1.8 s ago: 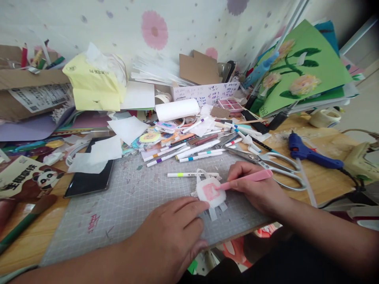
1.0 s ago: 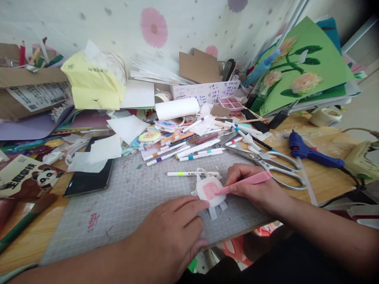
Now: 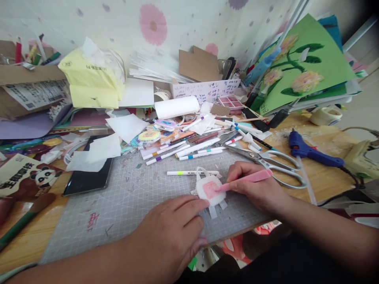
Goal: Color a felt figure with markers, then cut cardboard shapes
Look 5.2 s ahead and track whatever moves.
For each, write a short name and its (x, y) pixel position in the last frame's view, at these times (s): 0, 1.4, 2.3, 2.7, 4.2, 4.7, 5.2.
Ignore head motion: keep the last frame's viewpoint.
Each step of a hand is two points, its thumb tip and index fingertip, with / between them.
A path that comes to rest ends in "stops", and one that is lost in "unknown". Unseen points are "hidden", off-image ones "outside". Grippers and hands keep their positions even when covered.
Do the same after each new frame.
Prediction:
pink marker: (245, 181) (250, 173) (251, 181) (245, 180) (246, 189) (246, 181) (243, 182)
right hand: (226, 184)/(234, 186) (233, 169)/(236, 179) (228, 181)/(234, 186) (223, 179)/(229, 183) (223, 191)/(233, 196) (225, 182)/(234, 188) (223, 180)/(231, 187)

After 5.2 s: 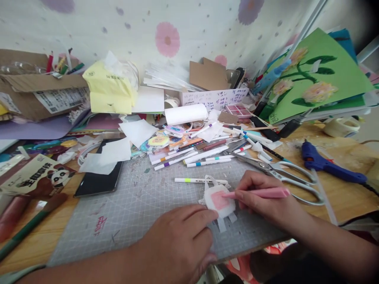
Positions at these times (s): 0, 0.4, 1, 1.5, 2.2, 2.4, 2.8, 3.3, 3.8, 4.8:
pink marker: (256, 194) (255, 193) (256, 200) (260, 195) (251, 192) (250, 191) (246, 194) (263, 191) (261, 194) (251, 194)
left hand: (215, 253)/(213, 245) (213, 249)/(212, 243) (215, 253)/(213, 245) (214, 253)/(213, 244) (213, 252)/(213, 246) (213, 251)/(213, 247) (214, 252)/(213, 245) (223, 271)/(215, 247) (216, 254)/(213, 243) (217, 255)/(213, 244)
right hand: (234, 190)/(242, 198) (233, 193)/(240, 198) (233, 200)/(240, 205) (239, 197)/(247, 204) (228, 192)/(236, 196) (228, 192)/(235, 196) (224, 193)/(232, 197) (241, 187)/(248, 196) (238, 192)/(246, 197) (229, 191)/(236, 198)

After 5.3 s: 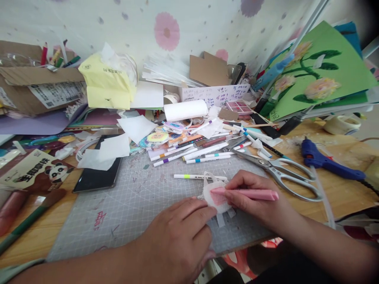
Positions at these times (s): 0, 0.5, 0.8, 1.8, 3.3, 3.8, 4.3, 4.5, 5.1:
pink marker: (245, 193) (249, 191) (249, 190) (251, 192) (263, 194) (264, 191) (264, 189) (265, 192) (257, 185)
right hand: (225, 193)/(229, 197) (229, 190)/(236, 197) (227, 188)/(232, 196) (227, 190)/(234, 195) (239, 192)/(248, 198) (241, 188)/(250, 196) (241, 187)/(251, 195) (242, 190)/(250, 198) (234, 182)/(242, 189)

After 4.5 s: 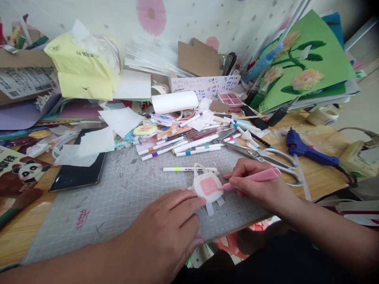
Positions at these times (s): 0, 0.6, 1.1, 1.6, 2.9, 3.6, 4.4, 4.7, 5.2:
pink marker: (250, 180) (245, 173) (238, 176) (246, 173) (251, 188) (252, 187) (282, 184) hidden hidden
left hand: (201, 236)/(201, 227) (203, 239)/(200, 228) (200, 236)/(203, 225) (201, 234)/(202, 225) (205, 228)/(204, 218) (204, 227)/(199, 221) (202, 219)/(202, 205) (222, 231)/(207, 211) (244, 252)/(222, 253)
right hand: (229, 179)/(237, 186) (222, 173)/(229, 179) (218, 174)/(225, 180) (224, 173)/(234, 181) (221, 183)/(230, 186) (223, 183)/(230, 188) (236, 173)/(245, 179) (283, 241)/(273, 220) (262, 261)/(258, 248)

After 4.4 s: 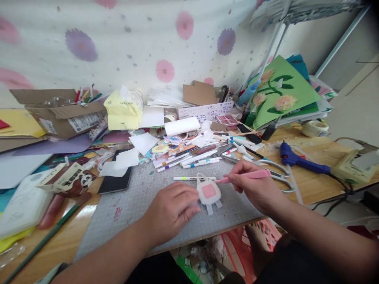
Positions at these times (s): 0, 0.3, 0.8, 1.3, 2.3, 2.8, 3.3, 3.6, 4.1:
pink marker: (244, 177) (257, 198) (246, 209) (173, 184) (155, 173) stops
white marker with teal band: (210, 160) (210, 160) (210, 160) (210, 160) (210, 160) (208, 158) (204, 152) (215, 181) (202, 149)
left hand: (201, 208)/(202, 202) (210, 208)/(205, 203) (223, 220)/(214, 230) (165, 198)/(161, 208) (186, 169)/(184, 170) (177, 171)/(177, 170) (190, 172)/(184, 152) (202, 186)/(204, 183) (189, 168)/(191, 176)
right hand: (225, 176)/(233, 181) (240, 206)/(239, 199) (232, 222)/(230, 216) (246, 180)/(236, 173) (234, 174)/(232, 178) (218, 158)/(216, 162) (203, 159)/(200, 159) (225, 183)/(218, 186) (255, 163)/(248, 139)

